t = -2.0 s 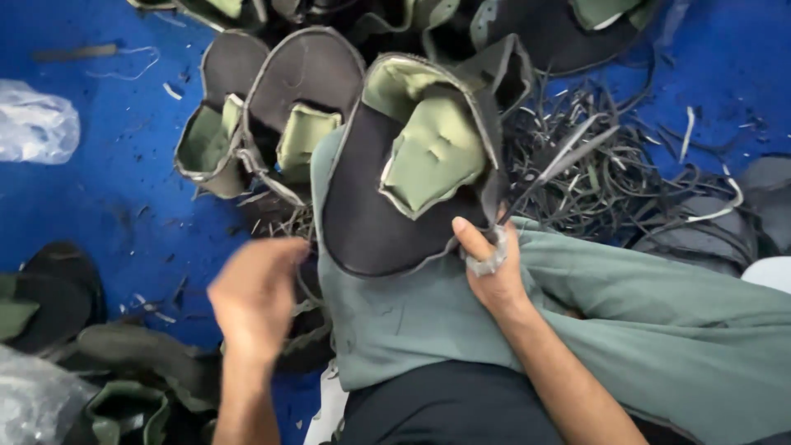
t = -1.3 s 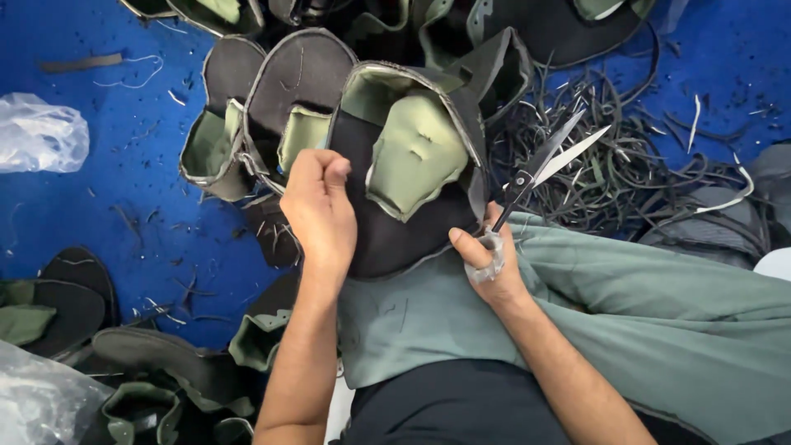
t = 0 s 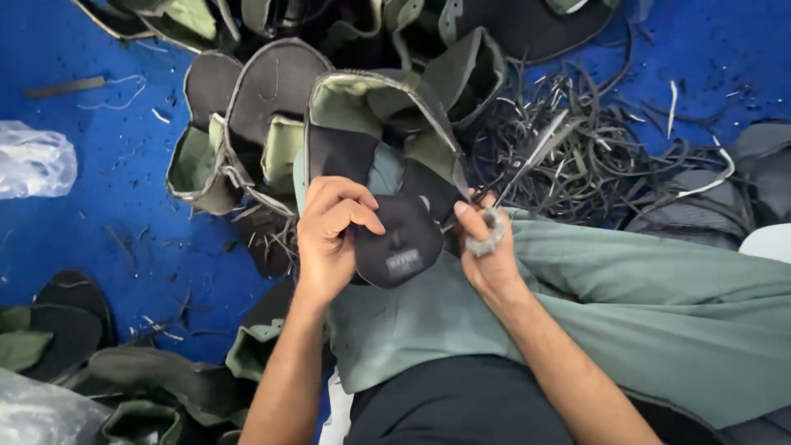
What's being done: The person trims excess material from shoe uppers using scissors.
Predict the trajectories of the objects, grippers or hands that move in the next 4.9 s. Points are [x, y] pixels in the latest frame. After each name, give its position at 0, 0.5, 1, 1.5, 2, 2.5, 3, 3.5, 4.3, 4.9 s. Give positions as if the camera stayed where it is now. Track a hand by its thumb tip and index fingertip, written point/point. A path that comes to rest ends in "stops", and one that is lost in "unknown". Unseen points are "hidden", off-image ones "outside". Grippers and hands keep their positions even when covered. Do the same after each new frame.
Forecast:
black-handled scissors: [509, 183] [540, 214] [605, 169] [612, 185] [512, 188] [519, 201] [524, 212] [525, 212] [428, 176] [416, 162]
black and green shoe upper: [383, 179] [380, 178] [450, 170] [455, 168] [440, 137] hidden hidden hidden hidden hidden
black and green shoe upper: [470, 77] [470, 77] [470, 77] [470, 77] [470, 77] [470, 77] [470, 77] [469, 82] outside [335, 5]
left hand: [372, 226]/[373, 221] [412, 251]/[393, 178] [402, 290]/[430, 237] [369, 206]/[385, 160] [394, 183]/[390, 150] outside [446, 149]/[450, 104] [423, 87]/[426, 69] [255, 31]/[235, 7] [251, 39]/outside
right hand: [462, 208]/[471, 198] [471, 228]/[480, 220] [524, 224]/[521, 176] [520, 231]/[537, 199] [499, 216]/[526, 224] [555, 189]/[542, 193] [539, 196]/[531, 207] [544, 195]/[534, 206] [509, 201]/[436, 242] [490, 192]/[437, 145]

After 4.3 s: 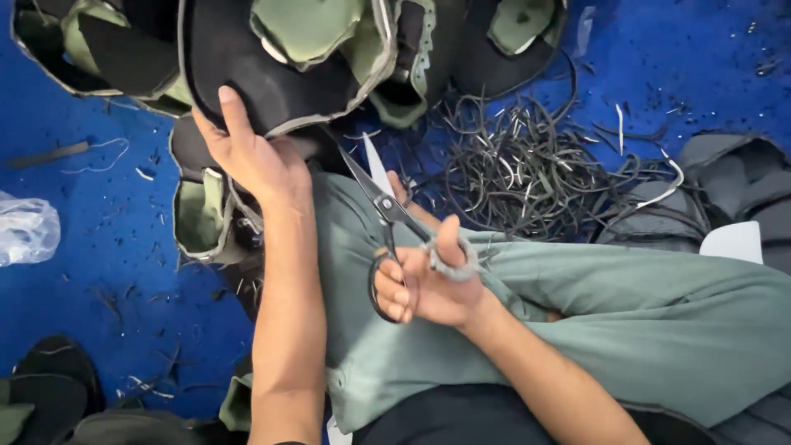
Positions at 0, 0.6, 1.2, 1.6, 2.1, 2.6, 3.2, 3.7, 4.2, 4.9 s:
black-handled scissors: [387, 206] [376, 195] [382, 199] [324, 189] [472, 219] [413, 274] [405, 308] [397, 296] [395, 294] [405, 294]
black and green shoe upper: [290, 52] [292, 68] [266, 91] [263, 73] [326, 222] [321, 209] [342, 202] [344, 202] [351, 208] [338, 212]
left hand: [224, 94]/[205, 76] [220, 103]/[216, 69] [189, 159]/[176, 128] [198, 148]/[166, 104] [264, 272]/[241, 243] [305, 279]/[331, 250] [329, 240]/[324, 238] [329, 243]/[324, 242] [306, 227]/[310, 216] [283, 238]/[251, 229]
right hand: [461, 222]/[401, 266] [444, 215]/[394, 179] [439, 221]/[400, 263] [405, 198]/[356, 229] [478, 274]/[452, 279] [433, 328]/[431, 339] [464, 350]/[440, 363] [447, 339]/[442, 357] [450, 331]/[431, 356] [435, 354]/[431, 355]

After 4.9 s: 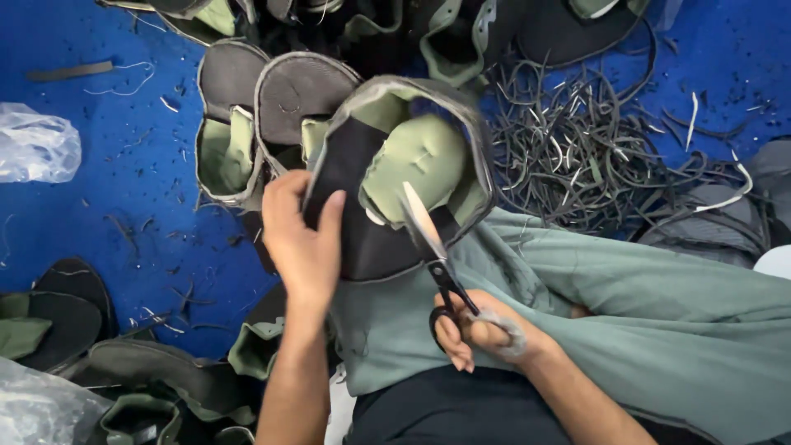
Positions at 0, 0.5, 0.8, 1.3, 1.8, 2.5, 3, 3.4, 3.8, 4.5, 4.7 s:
black-handled scissors: [440, 269] [486, 268] [443, 282] [415, 263] [409, 255] [403, 258] [402, 241] [435, 256] [458, 215] [563, 166] [547, 171]
black and green shoe upper: [398, 176] [378, 162] [377, 166] [381, 162] [383, 164] [388, 163] [390, 163] [385, 164] [375, 183] [410, 187] [398, 192]
left hand: [323, 195]/[291, 181] [358, 267]/[359, 249] [371, 247]/[329, 218] [349, 211]/[336, 210] [312, 221]/[314, 223] [366, 167]/[353, 156] [323, 181]/[313, 188] [301, 178]/[268, 166] [309, 211]/[274, 202] [386, 274]/[384, 238] [387, 219]/[367, 161]
right hand: [469, 337]/[457, 334] [520, 338]/[479, 333] [494, 341]/[466, 340] [460, 315]/[457, 324] [463, 299]/[449, 314] [430, 312]/[445, 315] [459, 290]/[444, 301] [490, 302]/[463, 314] [427, 237]/[470, 227] [492, 238]/[503, 176] [474, 245]/[496, 181]

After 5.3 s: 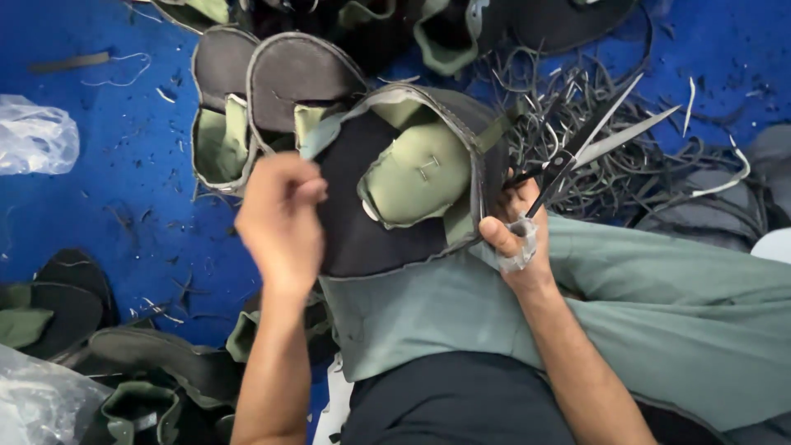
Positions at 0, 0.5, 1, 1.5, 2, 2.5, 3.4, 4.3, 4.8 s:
black-handled scissors: [559, 164] [559, 160] [564, 158] [562, 168] [566, 159] [566, 164] [594, 143] [593, 184] [529, 199]
black and green shoe upper: [405, 183] [403, 170] [406, 168] [411, 194] [403, 190] [405, 183] [439, 129] [529, 143] [521, 81]
left hand: [326, 188]/[322, 185] [370, 256]/[374, 248] [371, 224]/[358, 189] [313, 229]/[371, 223] [297, 252]/[339, 223] [349, 137]/[339, 119] [472, 239]/[478, 211] [491, 206]/[506, 157] [519, 168]/[545, 130]
right hand: [486, 227]/[495, 170] [488, 216]/[498, 168] [491, 216]/[497, 176] [496, 216]/[491, 165] [502, 219]/[493, 165] [503, 223]/[496, 161] [518, 217]/[519, 210] [560, 212]/[586, 198] [521, 227]/[555, 230]

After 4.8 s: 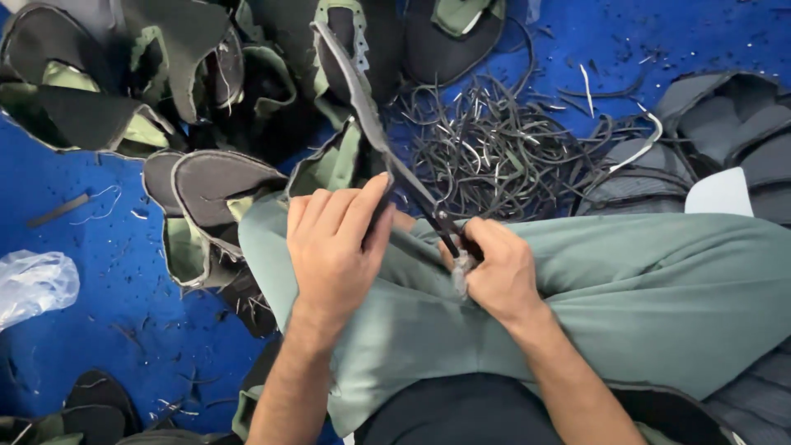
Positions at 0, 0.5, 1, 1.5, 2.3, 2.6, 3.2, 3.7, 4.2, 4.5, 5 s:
black-handled scissors: [439, 222] [482, 197] [477, 216] [473, 233] [474, 231] [484, 226] [479, 201] [511, 190] [465, 199] [473, 188] [468, 168]
black and green shoe upper: [352, 142] [390, 138] hidden hidden hidden hidden hidden hidden hidden hidden hidden
black and green shoe upper: [222, 195] [222, 195] [222, 195] [222, 195] [372, 81] [461, 14] [398, 54] [410, 57] [388, 68] [381, 66] [405, 65]
black and green shoe upper: hidden hidden hidden hidden hidden [728, 67] [541, 103] stops
left hand: [389, 208]/[383, 175] [406, 208]/[406, 169] [708, 161]/[758, 77] [298, 201]/[280, 154] unknown
right hand: [441, 249]/[471, 244] [444, 236]/[453, 245] [511, 209]/[498, 200] [491, 210]/[482, 227] [492, 206]/[483, 219] [504, 204]/[492, 214] [477, 246]/[451, 256] [491, 238]/[468, 246] [479, 222]/[455, 248] [500, 208]/[456, 246] [503, 176]/[467, 215]

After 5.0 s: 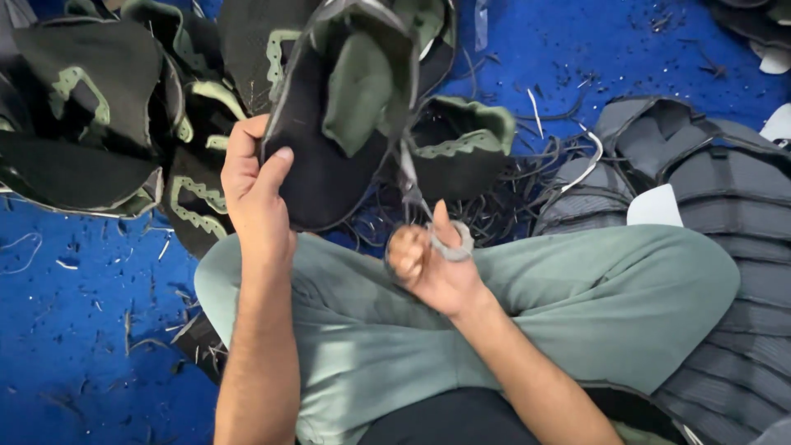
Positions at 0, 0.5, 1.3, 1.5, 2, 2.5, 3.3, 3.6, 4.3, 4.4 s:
black-handled scissors: [412, 198] [396, 244] [400, 274] [340, 316] [353, 298] [369, 298] [358, 331] [353, 322] [340, 322] [323, 319]
black and green shoe upper: [340, 111] [310, 104] [244, 293] [246, 268] [248, 263] [258, 252] [261, 253] [260, 253] [261, 262] [256, 261]
left hand: [285, 151]/[275, 122] [270, 145]/[251, 118] [173, 346]/[154, 325] [198, 327]/[160, 312] [291, 321]/[267, 287] [286, 292]/[279, 285] [262, 283]/[254, 288] [238, 295]/[235, 300] [222, 288]/[218, 280] [215, 288]/[213, 284]
right hand: [445, 203]/[416, 243] [444, 274]/[386, 304] [421, 328]/[402, 325] [384, 385]/[382, 374] [373, 350]/[390, 358] [401, 348]/[400, 360] [419, 352]/[410, 379] [404, 363]/[409, 371] [397, 338]/[390, 376] [389, 330]/[383, 374]

